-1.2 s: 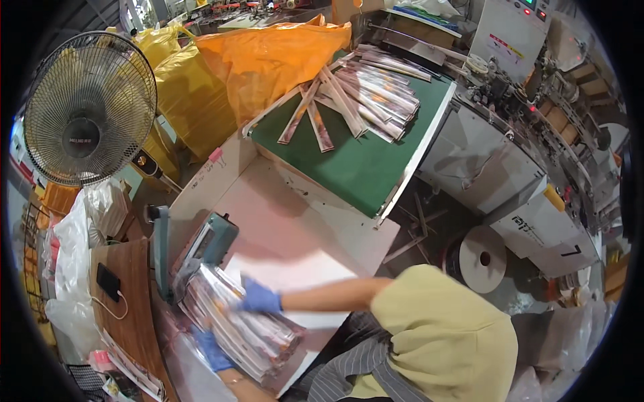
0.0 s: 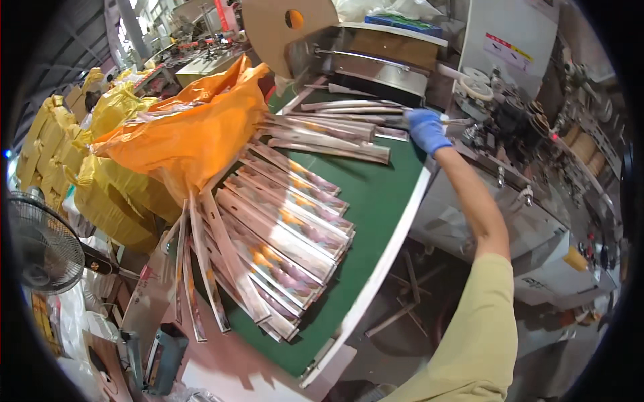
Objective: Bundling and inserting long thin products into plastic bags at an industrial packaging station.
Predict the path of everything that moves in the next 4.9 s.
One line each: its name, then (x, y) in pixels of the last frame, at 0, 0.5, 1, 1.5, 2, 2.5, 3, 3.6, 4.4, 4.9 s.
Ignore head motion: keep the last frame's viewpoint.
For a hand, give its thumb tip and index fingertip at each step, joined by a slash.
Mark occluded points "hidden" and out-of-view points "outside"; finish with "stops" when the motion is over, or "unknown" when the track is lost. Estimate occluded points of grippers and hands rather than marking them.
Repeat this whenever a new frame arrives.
bagged bundle of long thin packets: (196, 396) (196, 396) (196, 396) hidden hidden hidden hidden (255, 401) hidden hidden
single long thin packet: (423, 122) (452, 191) hidden hidden hidden hidden hidden hidden hidden hidden
left hand: outside outside outside outside outside outside outside outside/(248, 401) unknown
right hand: (411, 119)/(409, 120) (469, 254)/(469, 257) (439, 114)/(439, 107) (431, 93)/(431, 79) (426, 93)/(426, 89) (412, 94)/(413, 92) (396, 97)/(394, 97) (289, 401)/(286, 386) unknown

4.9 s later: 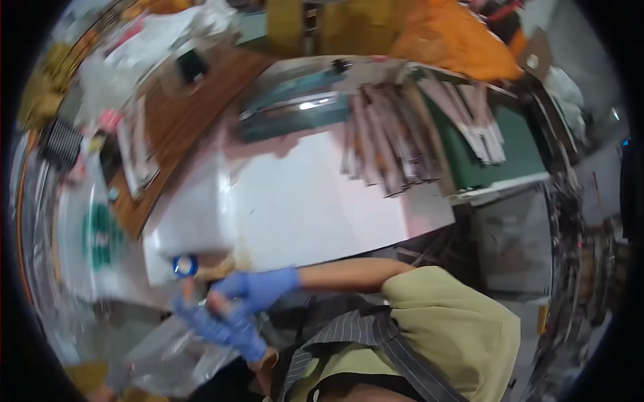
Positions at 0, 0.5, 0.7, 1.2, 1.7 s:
bunch of long pink printed packets: (387, 139) (405, 140) (384, 134) (376, 160) (393, 90)
left hand: (216, 293)/(185, 283) (388, 146)/(364, 139) (361, 119)/(348, 126) (373, 138)/(370, 137) (359, 157)/(324, 89)
right hand: (238, 313)/(214, 302) (453, 124)/(459, 114) (374, 123)/(393, 105) (381, 137)/(371, 139) (385, 144)/(399, 87)

